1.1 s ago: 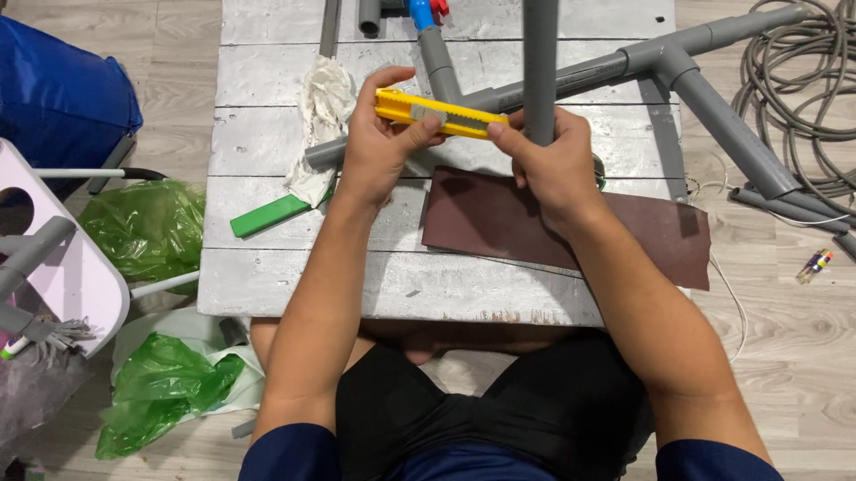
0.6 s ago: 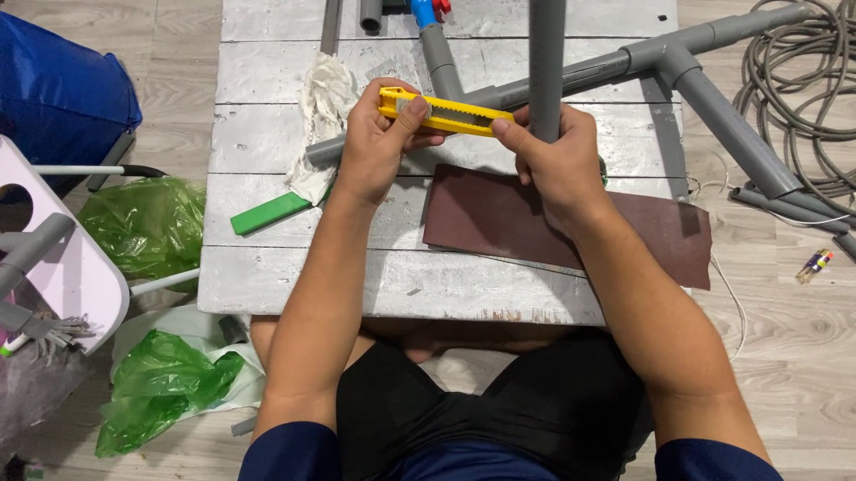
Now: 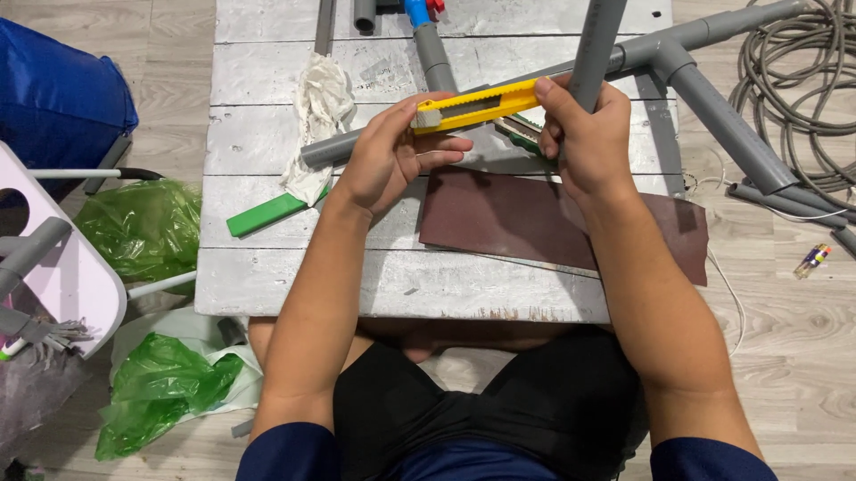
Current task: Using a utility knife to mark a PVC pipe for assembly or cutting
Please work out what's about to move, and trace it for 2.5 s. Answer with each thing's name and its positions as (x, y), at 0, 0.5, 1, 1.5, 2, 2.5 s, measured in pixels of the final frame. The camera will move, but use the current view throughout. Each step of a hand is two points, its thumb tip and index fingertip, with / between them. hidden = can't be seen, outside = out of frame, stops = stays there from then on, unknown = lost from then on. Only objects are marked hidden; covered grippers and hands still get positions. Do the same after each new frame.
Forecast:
yellow utility knife: (476, 106) (478, 116) (489, 154) (429, 86) (417, 78) (420, 83)
straight gray PVC pipe: (594, 53) (592, 55) (577, 57) (586, 47) (541, 60) (523, 62)
left hand: (413, 106)/(451, 93) (444, 140)/(456, 109) (463, 190)/(494, 165) (421, 102)/(424, 116) (407, 95)/(414, 116) (380, 87)/(414, 122)
right hand: (543, 84)/(548, 91) (542, 85)/(547, 91) (538, 90)/(533, 105) (553, 74)/(571, 62) (533, 107)/(544, 107) (521, 117)/(533, 114)

